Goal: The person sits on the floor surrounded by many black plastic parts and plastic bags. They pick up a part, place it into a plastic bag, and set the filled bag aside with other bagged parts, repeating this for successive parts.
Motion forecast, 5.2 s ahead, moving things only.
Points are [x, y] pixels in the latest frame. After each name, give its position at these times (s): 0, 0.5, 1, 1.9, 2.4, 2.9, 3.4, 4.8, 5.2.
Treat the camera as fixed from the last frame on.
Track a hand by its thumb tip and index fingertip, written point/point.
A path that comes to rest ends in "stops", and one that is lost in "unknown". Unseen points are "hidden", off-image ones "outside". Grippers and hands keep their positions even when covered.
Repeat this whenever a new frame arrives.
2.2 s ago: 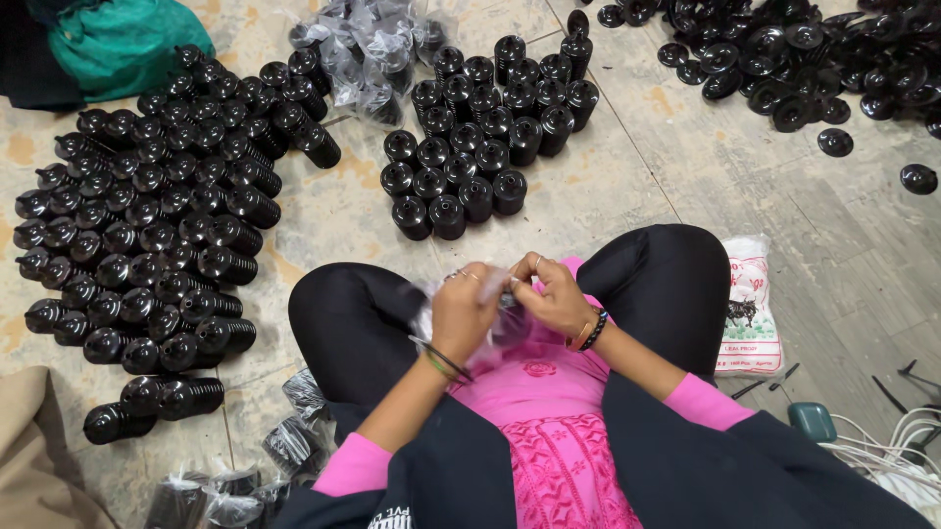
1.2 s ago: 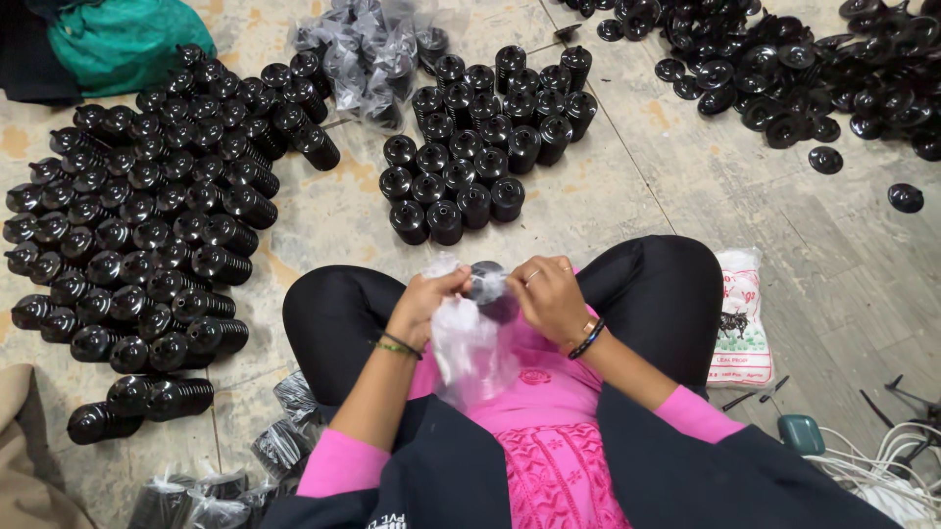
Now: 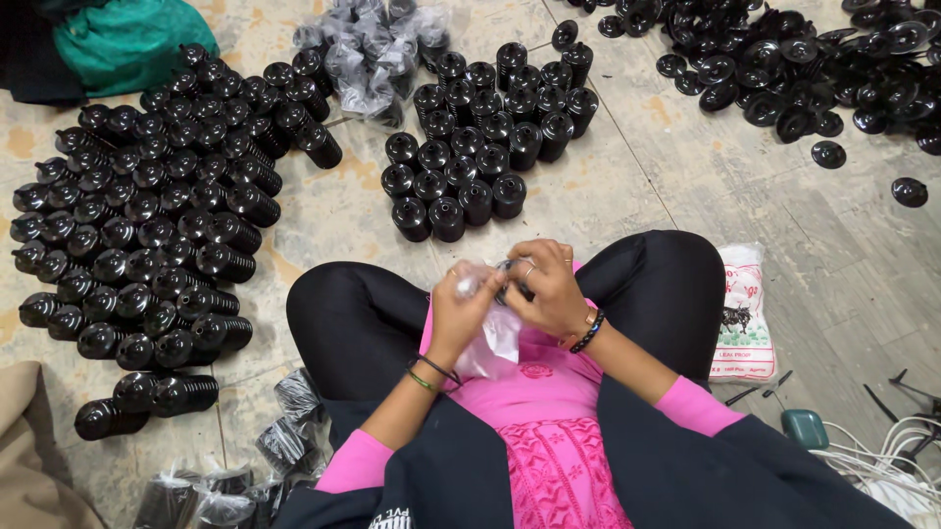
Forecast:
stack of black plastic parts: [509, 195] [509, 195] [509, 195] [500, 248] [498, 248] [493, 249] [493, 249] [463, 289] [497, 262]
bunch of clear plastic bags: [488, 335] [439, 315] [477, 342] [390, 349] [485, 314] [501, 324] [489, 334] [473, 348] [442, 339]
clear plastic bag: hidden hidden hidden hidden hidden hidden hidden [463, 286] [495, 267]
left hand: [496, 279]/[492, 274] [495, 293]/[494, 282] [487, 275]/[485, 273] [362, 270]/[379, 269] [467, 246]/[462, 238] [482, 251]/[481, 262] [478, 273]/[483, 293] [464, 246]/[474, 245] [465, 275]/[461, 273]
right hand: [511, 286]/[516, 279] [511, 289]/[514, 284] [504, 285]/[508, 279] [494, 255]/[511, 214] [497, 243]/[492, 239] [512, 248]/[507, 255] [517, 251]/[506, 266] [497, 245]/[502, 254] [533, 254]/[544, 261]

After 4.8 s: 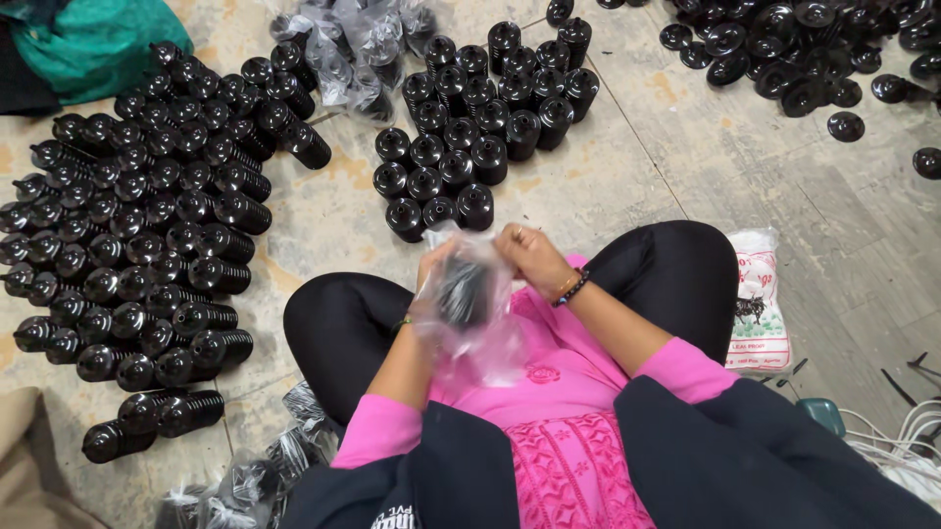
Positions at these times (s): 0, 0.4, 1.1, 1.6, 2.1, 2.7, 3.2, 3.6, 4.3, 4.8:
stack of black plastic parts: [465, 291] [498, 264] [513, 313] [510, 307] [507, 310] [506, 279] [494, 277] [499, 279] [489, 287] [508, 314]
bunch of clear plastic bags: [478, 350] [445, 344] [473, 364] [465, 349] [459, 349] [483, 347] [490, 339] [479, 341] [464, 348] [471, 357]
clear plastic bag: [465, 287] [496, 267] [506, 296] [505, 293] [502, 302] [501, 277] [492, 274] [496, 278] [490, 282] [505, 306]
left hand: [464, 245]/[473, 243] [466, 278]/[461, 274] [505, 300]/[498, 290] [498, 292]/[489, 289] [494, 290]/[494, 291] [493, 271]/[496, 273] [498, 273]/[492, 270] [488, 274]/[494, 282] [471, 279]/[469, 290] [505, 301]/[499, 289]
right hand: [497, 243]/[503, 251] [535, 252]/[547, 258] [512, 282]/[514, 275] [508, 294]/[507, 286] [510, 300]/[507, 296] [511, 281]/[509, 267] [505, 274]/[502, 274] [504, 281]/[510, 280] [514, 275]/[521, 272] [511, 292]/[514, 290]

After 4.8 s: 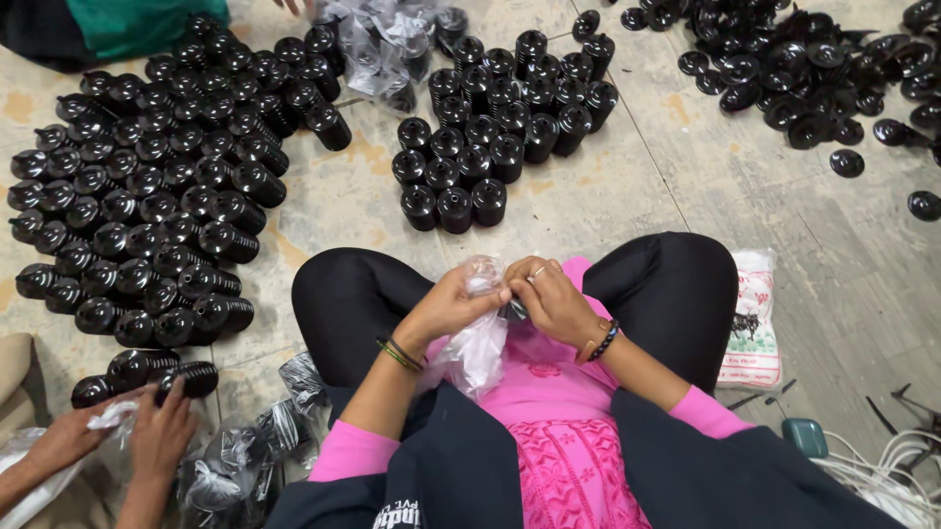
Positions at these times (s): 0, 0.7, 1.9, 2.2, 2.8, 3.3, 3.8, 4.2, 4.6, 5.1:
stack of black plastic parts: [513, 304] [510, 279] [483, 265] [325, 362] hidden hidden hidden hidden hidden hidden
stack of black plastic parts: [488, 201] [488, 201] [488, 201] [487, 200] [504, 244] stops
bunch of clear plastic bags: [470, 345] [486, 331] [475, 332] [286, 443] [407, 331] [458, 307] [470, 326] [491, 321] [512, 333] [443, 382]
clear plastic bag: [509, 298] [507, 277] [483, 265] [322, 362] hidden hidden hidden hidden hidden hidden
left hand: [509, 294]/[505, 282] [503, 280]/[495, 277] [471, 270]/[460, 271] [281, 390]/[256, 370] [378, 252]/[392, 247] [453, 254]/[450, 250] [467, 251]/[469, 247] [486, 262]/[490, 272] [480, 259]/[493, 279] [469, 328]/[476, 331]
right hand: [516, 284]/[520, 283] [510, 284]/[519, 279] [498, 271]/[506, 269] [475, 214]/[483, 199] [492, 243]/[497, 216] [487, 262]/[484, 249] [503, 257]/[498, 255] [514, 253]/[513, 256] [519, 257]/[520, 263] [561, 323]/[554, 325]

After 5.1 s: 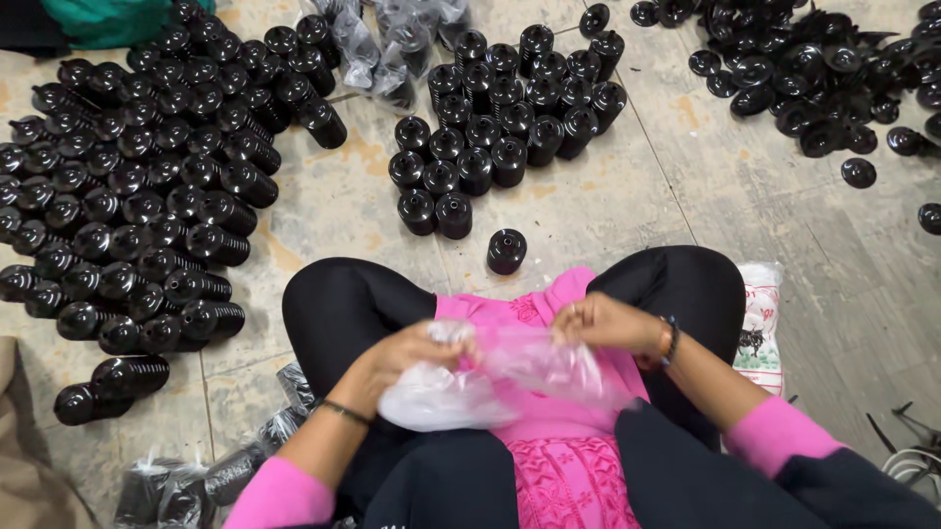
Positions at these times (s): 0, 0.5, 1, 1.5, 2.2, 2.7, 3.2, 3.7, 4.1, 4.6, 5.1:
stack of black plastic parts: [506, 251] [507, 251] [489, 294] [589, 248] [528, 303] [515, 309] [508, 292] [521, 296] [518, 313] [512, 309] [512, 307]
bunch of clear plastic bags: [438, 394] [507, 296] [514, 361] [461, 344] [466, 356] [491, 347] [493, 355] [482, 353] stops
clear plastic bag: [544, 361] [508, 257] [489, 285] [556, 252] [520, 299] [506, 297] [502, 289] [512, 291] [512, 304] [504, 303] [504, 298]
left hand: [465, 339]/[473, 341] [482, 249]/[476, 246] [501, 245]/[508, 243] [494, 291]/[483, 285] [478, 313]/[471, 305] [503, 289]/[515, 294] [511, 301]/[502, 294] [501, 293]/[508, 299] [501, 298]/[506, 298] [504, 306]/[497, 294] [502, 298]/[503, 296]
right hand: [560, 335]/[552, 336] [507, 252]/[516, 245] [524, 240]/[526, 249] [561, 273]/[571, 275] [553, 305]/[557, 298] [533, 328]/[529, 318] [517, 313]/[519, 280] [518, 310]/[519, 301] [516, 315]/[522, 309] [519, 297]/[519, 299] [516, 299]/[511, 282]

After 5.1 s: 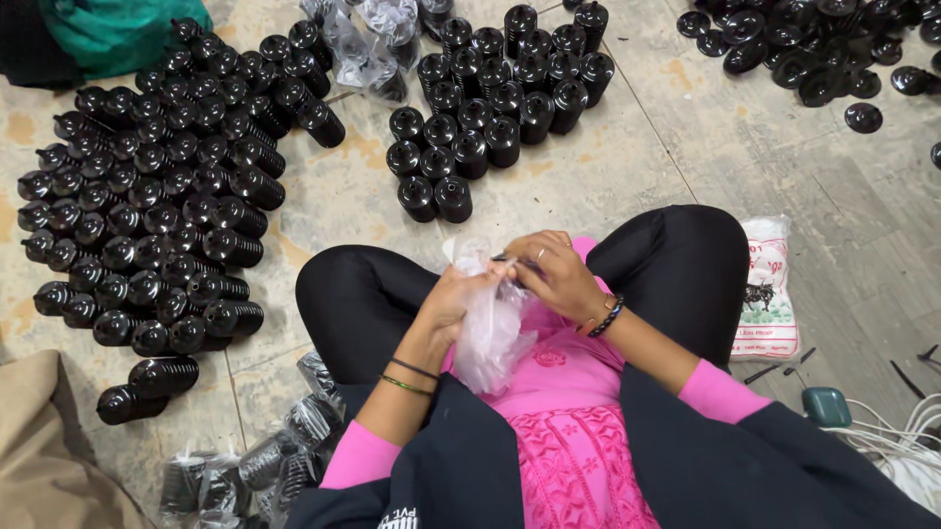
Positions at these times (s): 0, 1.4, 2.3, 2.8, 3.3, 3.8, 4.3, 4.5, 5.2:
stack of black plastic parts: [509, 275] [518, 278] [498, 266] [489, 268] [519, 285] [519, 267] [525, 296] [527, 294] [508, 244]
bunch of clear plastic bags: [487, 335] [441, 301] [488, 328] [481, 329] [495, 334] [443, 298] [505, 328] [446, 295] [497, 319]
clear plastic bag: [506, 273] [514, 278] [498, 266] [491, 269] [515, 280] [516, 270] [522, 292] [521, 292] [508, 247]
left hand: [504, 274]/[505, 272] [511, 281]/[504, 273] [502, 268]/[503, 275] [485, 265]/[489, 276] [516, 287]/[514, 271] [512, 282]/[507, 271] [519, 282]/[509, 277] [514, 290]/[517, 279] [493, 263]/[486, 262]
right hand: [516, 272]/[510, 256] [524, 278]/[523, 270] [525, 274]/[526, 271] [517, 275]/[512, 267] [529, 273]/[528, 266] [525, 273]/[524, 266] [530, 287]/[528, 286] [530, 280]/[528, 276] [529, 256]/[532, 255]

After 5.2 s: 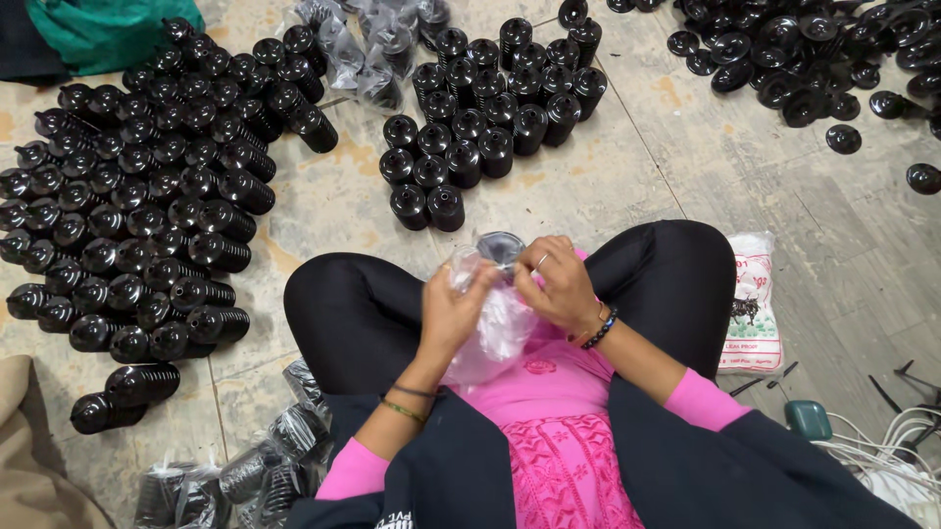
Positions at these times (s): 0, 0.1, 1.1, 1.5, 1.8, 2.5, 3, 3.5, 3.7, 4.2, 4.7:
bunch of clear plastic bags: [488, 329] [473, 329] [485, 337] [494, 355] [481, 357] [473, 287] [479, 322] [486, 336] stops
stack of black plastic parts: [584, 40] [584, 40] [579, 46] [576, 85] [566, 137] [559, 143] stops
left hand: [485, 273]/[478, 272] [466, 278]/[450, 278] [506, 303]/[502, 308] [513, 312]/[510, 321] [516, 291]/[512, 298] [468, 210]/[475, 206] [473, 262]/[465, 269] [490, 270]/[482, 268] [487, 263]/[482, 274] [492, 265]/[490, 284] [483, 262]/[483, 281]
right hand: [521, 267]/[524, 266] [514, 266]/[517, 264] [578, 35]/[604, 34] [566, 105]/[571, 93] [553, 145]/[563, 132] [530, 188]/[522, 208] [504, 292]/[498, 251] [508, 266]/[503, 262] [508, 259]/[504, 261] [510, 260]/[509, 270] [512, 259]/[511, 269]

